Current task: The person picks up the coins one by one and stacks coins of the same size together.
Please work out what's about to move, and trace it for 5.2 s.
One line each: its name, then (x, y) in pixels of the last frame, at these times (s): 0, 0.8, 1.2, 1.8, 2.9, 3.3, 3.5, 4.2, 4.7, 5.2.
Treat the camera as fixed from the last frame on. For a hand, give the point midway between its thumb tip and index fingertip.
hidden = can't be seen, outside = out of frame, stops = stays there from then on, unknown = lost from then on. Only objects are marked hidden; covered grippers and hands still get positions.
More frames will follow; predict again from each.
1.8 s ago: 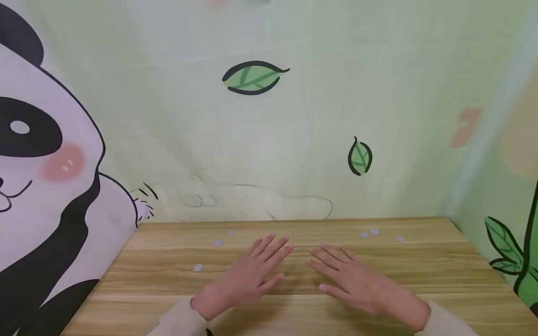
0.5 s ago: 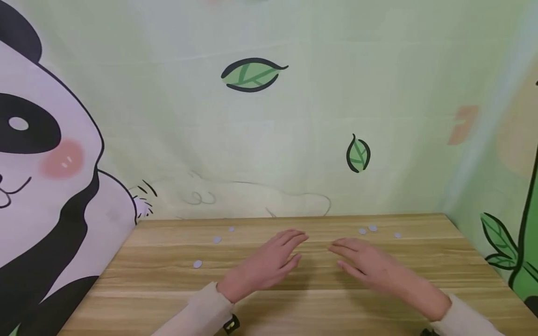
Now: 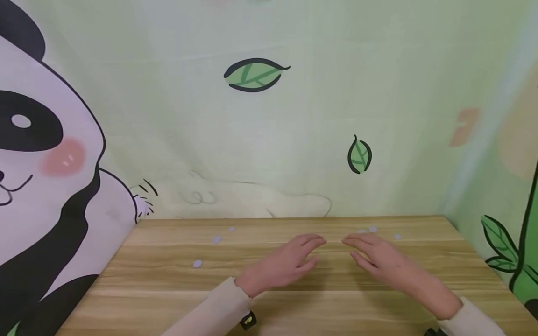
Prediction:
left hand: (317, 242) (346, 243) (353, 240) (360, 236) (357, 228) (356, 227) (359, 226) stops
right hand: (338, 241) (362, 231) (371, 228) (372, 225) (369, 220) (367, 221) (367, 221) (367, 222) (368, 223) (369, 227)

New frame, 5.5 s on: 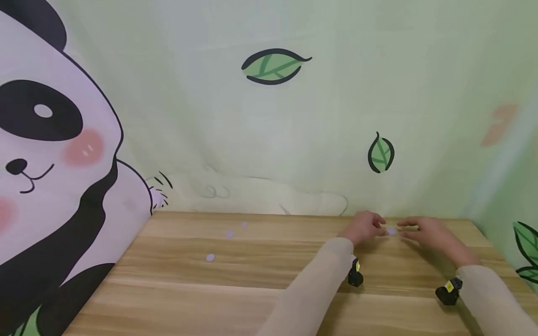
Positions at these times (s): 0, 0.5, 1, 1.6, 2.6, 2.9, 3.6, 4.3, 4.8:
large silver coin: (392, 231) (392, 231) (391, 232) (390, 232) (391, 234) (391, 234) (390, 238) (387, 243) (383, 245)
left hand: (373, 224) (375, 225) (376, 226) (375, 227) (377, 227) (377, 228) (375, 230) (372, 237) (368, 238)
right hand: (385, 225) (383, 226) (381, 228) (381, 228) (381, 228) (381, 229) (379, 232) (377, 237) (372, 239)

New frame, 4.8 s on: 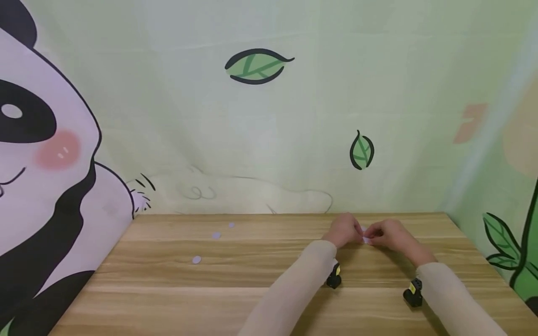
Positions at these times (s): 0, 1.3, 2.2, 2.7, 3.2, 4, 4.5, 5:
large silver coin: (366, 240) (342, 243) (323, 248) (315, 250) (315, 250) (310, 251) (307, 256) (304, 257)
left hand: (352, 234) (333, 237) (315, 240) (308, 242) (308, 243) (303, 245) (299, 250) (297, 251)
right hand: (356, 234) (334, 237) (317, 241) (310, 242) (311, 242) (307, 244) (302, 249) (299, 250)

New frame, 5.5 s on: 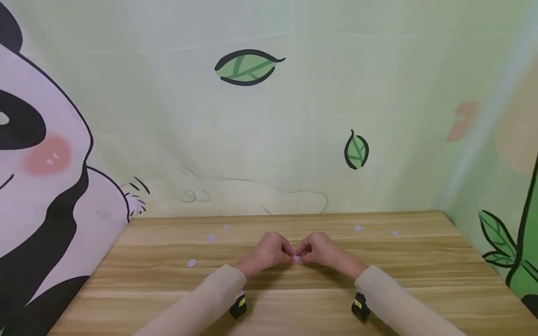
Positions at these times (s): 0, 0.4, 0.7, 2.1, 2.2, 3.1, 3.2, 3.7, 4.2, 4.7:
left hand: (289, 253) (289, 253) (289, 253) (289, 253) (289, 253) (275, 244) (273, 244) (266, 241) (256, 238) (234, 233)

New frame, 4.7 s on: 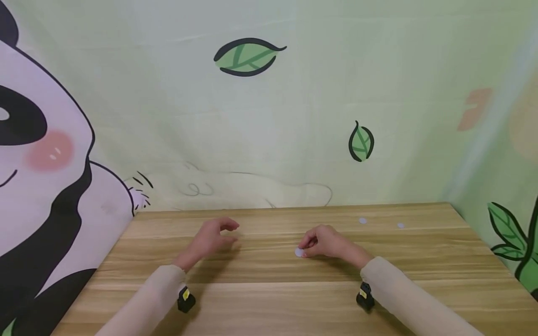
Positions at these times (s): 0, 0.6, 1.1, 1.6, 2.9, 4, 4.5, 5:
left hand: (237, 227) (218, 222) (213, 223) (216, 226) stops

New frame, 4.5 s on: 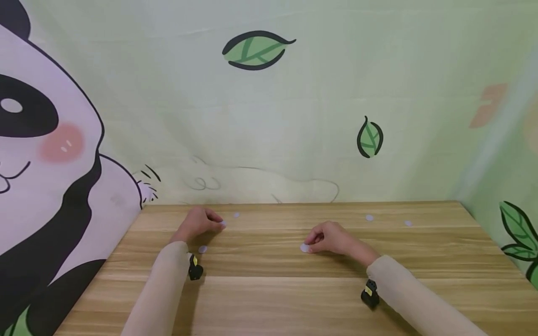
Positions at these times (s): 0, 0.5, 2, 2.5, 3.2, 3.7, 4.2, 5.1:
silver coin: (223, 224) (223, 224) (235, 216) (238, 217) (248, 216) (257, 218) (264, 221) (269, 221)
left hand: (224, 219) (224, 219) (235, 214) (239, 214) (248, 213) (256, 215) (263, 218) (267, 218)

